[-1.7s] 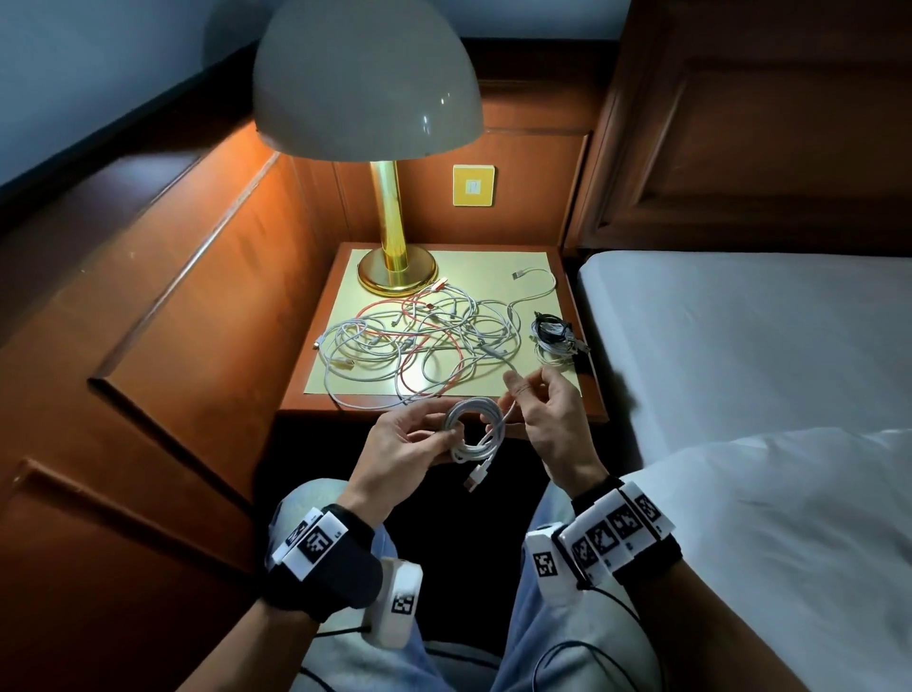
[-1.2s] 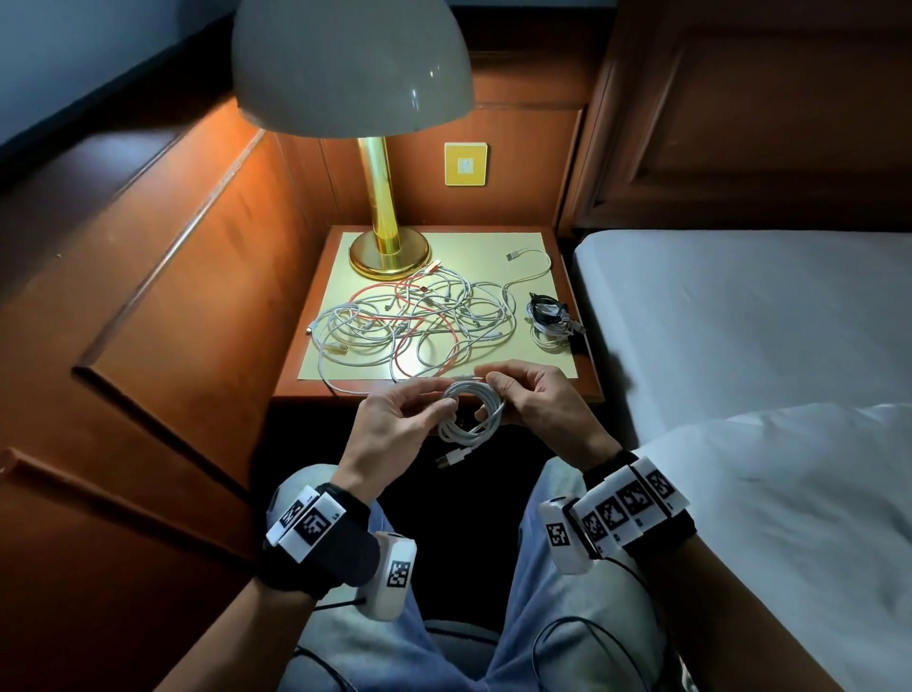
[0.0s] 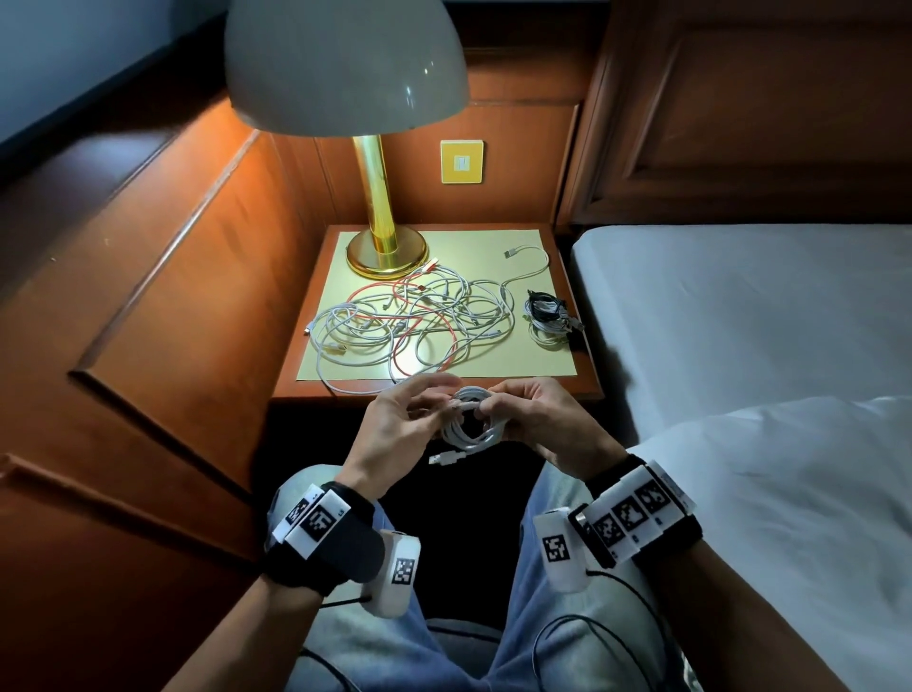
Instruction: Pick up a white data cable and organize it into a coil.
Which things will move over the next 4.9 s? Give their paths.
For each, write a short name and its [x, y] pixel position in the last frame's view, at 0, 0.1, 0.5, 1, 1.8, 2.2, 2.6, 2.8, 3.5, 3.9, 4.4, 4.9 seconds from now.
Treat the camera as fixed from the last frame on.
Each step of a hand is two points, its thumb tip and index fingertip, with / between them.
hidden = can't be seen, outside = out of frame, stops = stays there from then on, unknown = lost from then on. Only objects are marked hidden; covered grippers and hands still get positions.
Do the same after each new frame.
white data cable: [472, 419] [475, 418] [469, 416] [466, 410] [477, 409] [486, 406] [510, 400] [523, 390] [548, 364] [550, 358] [550, 351] [552, 350]
left hand: [461, 406]/[460, 385] [457, 411]/[461, 385] [454, 393]/[451, 386] [430, 376]/[432, 373] [450, 431]/[462, 388] [466, 422]/[466, 380] [491, 412]/[493, 379] [510, 393]/[512, 368] [542, 379]/[537, 346] [548, 368]/[537, 340] [550, 363]/[534, 337] [525, 378]/[507, 348]
right hand: [480, 408]/[474, 413] [482, 401]/[472, 411] [484, 394]/[472, 384] [485, 395]/[473, 379] [496, 422]/[490, 377] [501, 430]/[495, 374] [516, 422]/[516, 374] [528, 407]/[533, 365] [550, 376]/[560, 349] [550, 365]/[563, 345] [550, 361]/[564, 336] [551, 359]/[570, 330]

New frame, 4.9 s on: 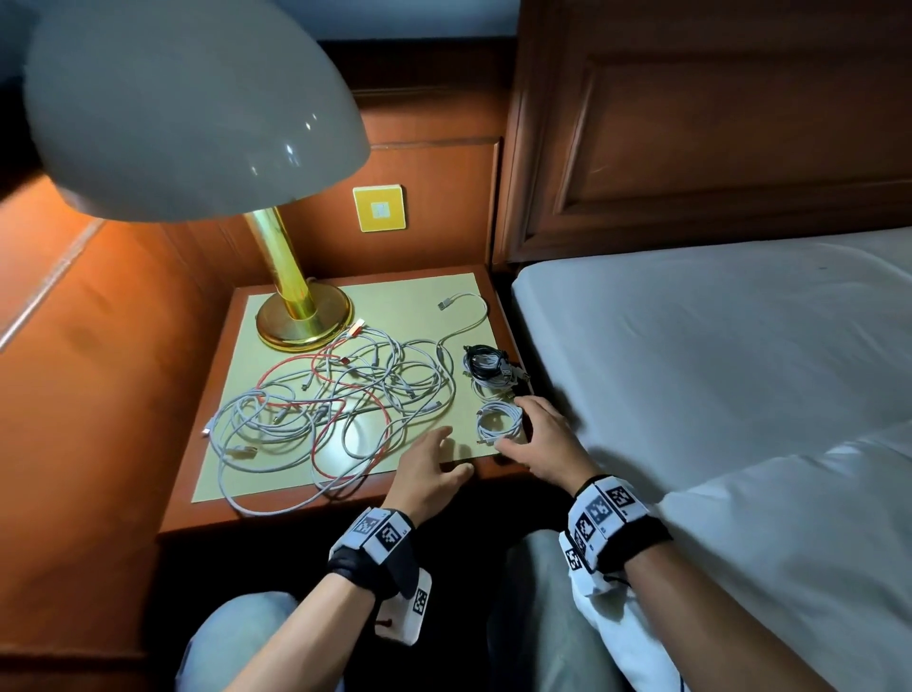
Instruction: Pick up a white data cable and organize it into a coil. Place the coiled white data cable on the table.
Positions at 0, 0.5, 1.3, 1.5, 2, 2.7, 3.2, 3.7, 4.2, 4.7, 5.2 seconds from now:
white data cable: hidden hidden [366, 461] [358, 449] [321, 423] [304, 507] [348, 586] [411, 539] [425, 539] [414, 468] [381, 458]
left hand: [471, 465]/[448, 426] [378, 489]/[358, 450] [321, 487]/[319, 449] [314, 475]/[298, 431] [249, 465]/[253, 453] [132, 477]/[163, 459] [227, 576]/[240, 510] [315, 637]/[338, 564] [362, 606]/[370, 574] [342, 386]/[373, 408] [365, 388]/[379, 392]
right hand: [498, 439]/[516, 398] [431, 463]/[442, 418] [411, 429]/[406, 423] [407, 423]/[407, 419] [410, 392]/[407, 387] [432, 397]/[428, 398] [431, 406]/[415, 378] [403, 330]/[387, 335] [397, 377]/[387, 387] [399, 415]/[384, 423] [404, 437]/[396, 436]

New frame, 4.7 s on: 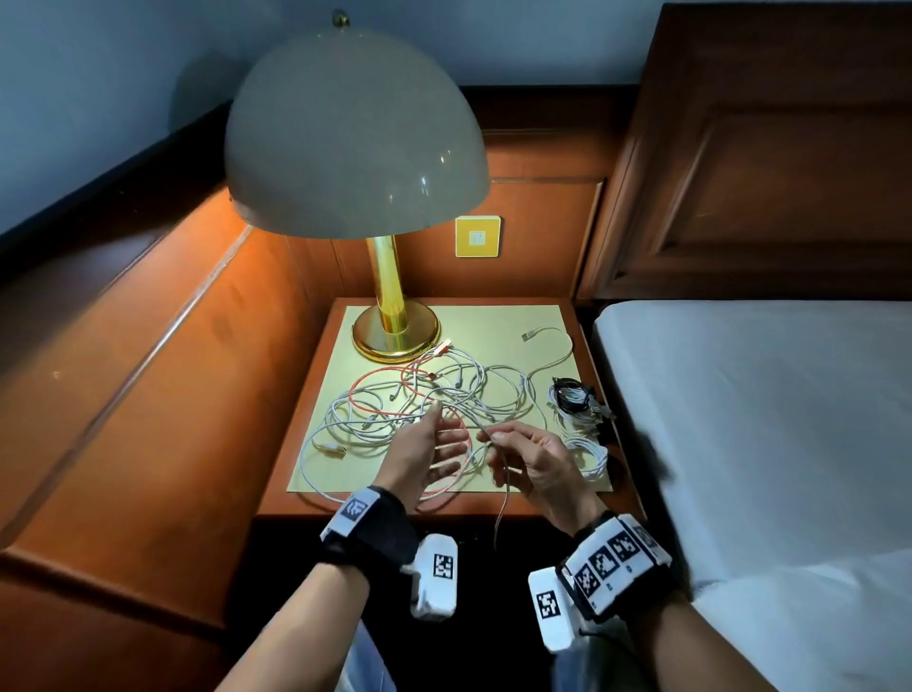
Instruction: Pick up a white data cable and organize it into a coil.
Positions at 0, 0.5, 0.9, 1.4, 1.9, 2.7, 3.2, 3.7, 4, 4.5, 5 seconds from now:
white data cable: [504, 492] [476, 478] [462, 505] [440, 556] [467, 579] [492, 543] [487, 582] [503, 581] [504, 582] [486, 557] [501, 584]
left hand: [440, 401]/[464, 427] [469, 407]/[478, 413] [464, 470]/[482, 473] [465, 492]/[473, 495] [475, 520]/[495, 526] [487, 542]/[482, 539] [496, 547]/[487, 548] [484, 545]/[486, 554] [497, 567]/[490, 561] [478, 585]/[481, 567] [510, 547]/[520, 540]
right hand: [494, 437]/[479, 443] [493, 460]/[484, 458] [481, 449]/[478, 433] [492, 487]/[478, 494] [486, 528]/[465, 540] [495, 534]/[493, 572] [491, 578]/[466, 587] [503, 544]/[481, 581] [502, 536]/[484, 565] [529, 533]/[512, 527] [496, 555]/[470, 567]

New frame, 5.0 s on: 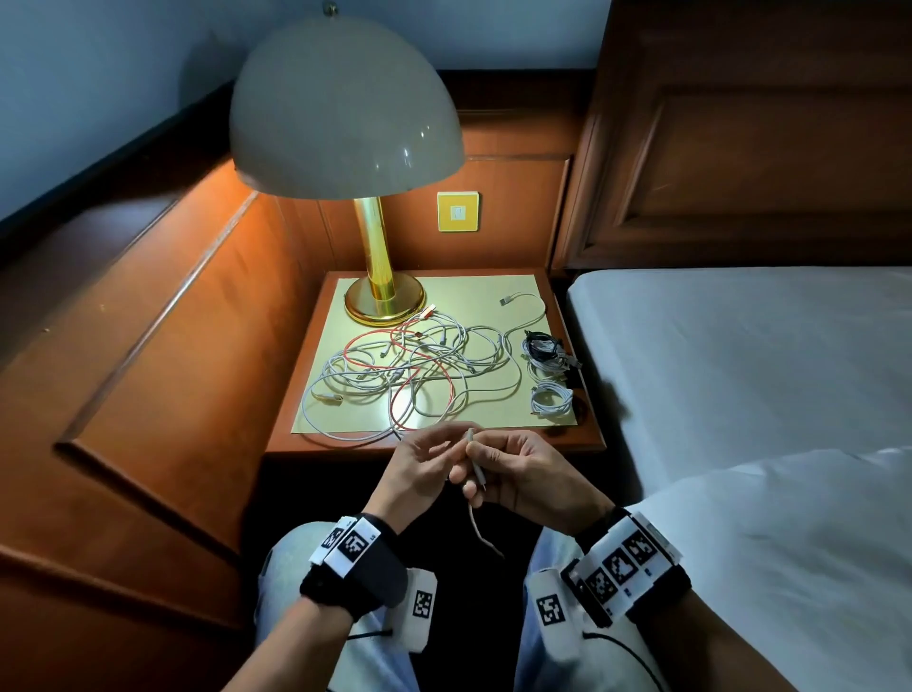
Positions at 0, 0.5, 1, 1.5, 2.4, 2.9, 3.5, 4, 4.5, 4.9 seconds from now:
white data cable: [475, 468] [460, 430] [464, 445] [469, 471] [486, 392] [484, 451] [472, 472] [483, 417] [484, 439] [471, 465]
left hand: [482, 442]/[490, 438] [471, 455]/[481, 463] [466, 450]/[461, 455] [467, 439]/[457, 446] [479, 471]/[483, 488] [472, 426]/[463, 433] [467, 427]/[469, 446] [481, 456]/[488, 483] [461, 429]/[459, 440] [462, 420]/[457, 429]
right hand: [469, 446]/[449, 454] [460, 422]/[441, 422] [466, 450]/[466, 463] [466, 454]/[448, 468] [477, 401]/[465, 389] [482, 430]/[472, 450] [468, 458]/[449, 466] [479, 411]/[462, 408] [473, 437]/[471, 453] [465, 435]/[452, 462]

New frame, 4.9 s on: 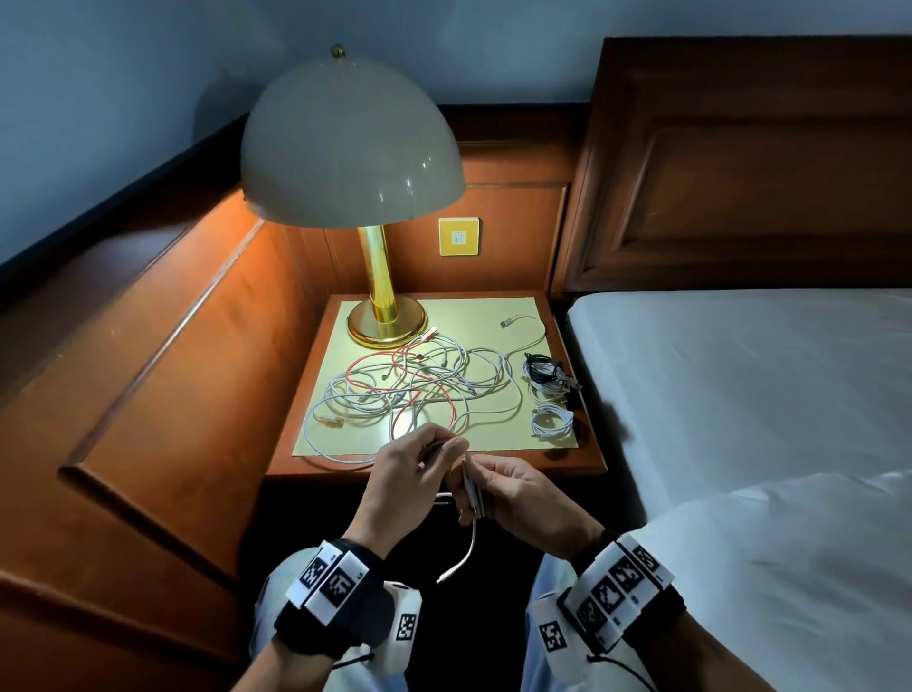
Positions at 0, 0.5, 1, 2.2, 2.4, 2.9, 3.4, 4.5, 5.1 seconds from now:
white data cable: [472, 489] [475, 465] [492, 447] [480, 490] [470, 483] [480, 480] [454, 449] [456, 474] [468, 486]
left hand: [462, 444]/[457, 452] [472, 473]/[480, 493] [473, 475]/[471, 489] [462, 462]/[469, 450] [462, 458]/[463, 446] [464, 459]/[461, 443] [435, 436]/[432, 421] [438, 456]/[438, 440] [448, 474]/[450, 463]
right hand: [465, 458]/[452, 486] [473, 450]/[450, 452] [484, 454]/[483, 462] [477, 469]/[465, 472] [478, 463]/[474, 457] [486, 447]/[478, 444] [494, 508]/[479, 509] [472, 472]/[466, 460] [516, 418]/[514, 408]

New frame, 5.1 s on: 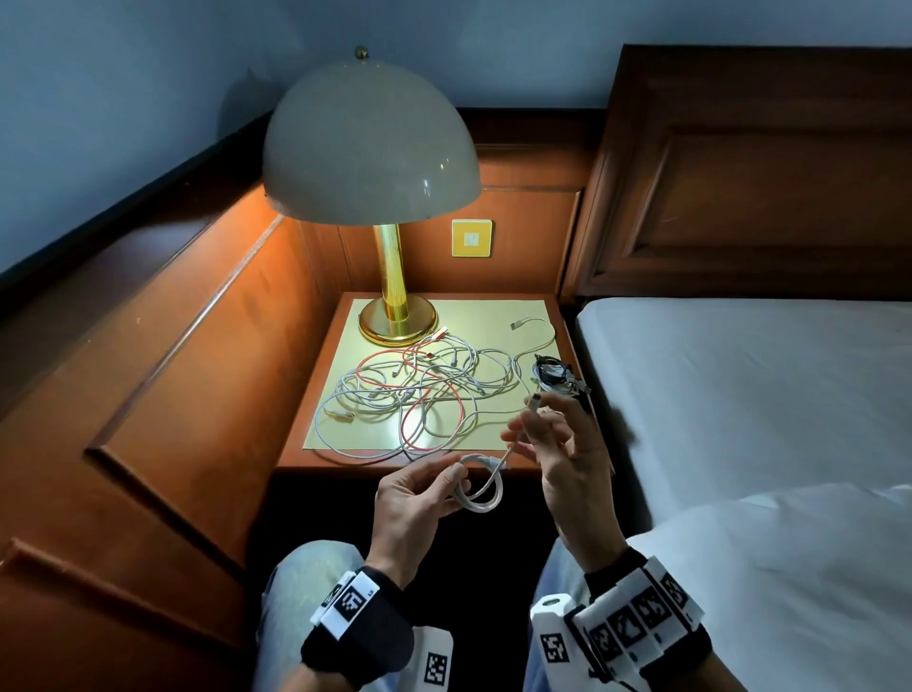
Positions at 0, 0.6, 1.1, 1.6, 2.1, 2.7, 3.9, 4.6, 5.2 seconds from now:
white data cable: [479, 482] [483, 473] [483, 483] [489, 488] [503, 508] [496, 507] [543, 464] [564, 411] [563, 415]
left hand: [458, 470]/[461, 460] [457, 460]/[460, 444] [457, 460]/[463, 451] [473, 466]/[480, 457] [496, 490]/[501, 481] [481, 481]/[485, 471] [540, 498]/[535, 440] [563, 430]/[553, 401] [555, 433]/[540, 401]
right hand: [528, 416]/[527, 406] [507, 441]/[505, 449] [492, 489]/[481, 451] [479, 468]/[482, 450] [482, 446]/[493, 433] [497, 478]/[481, 456] [559, 465]/[557, 446] [576, 419]/[575, 409] [578, 411]/[587, 398]

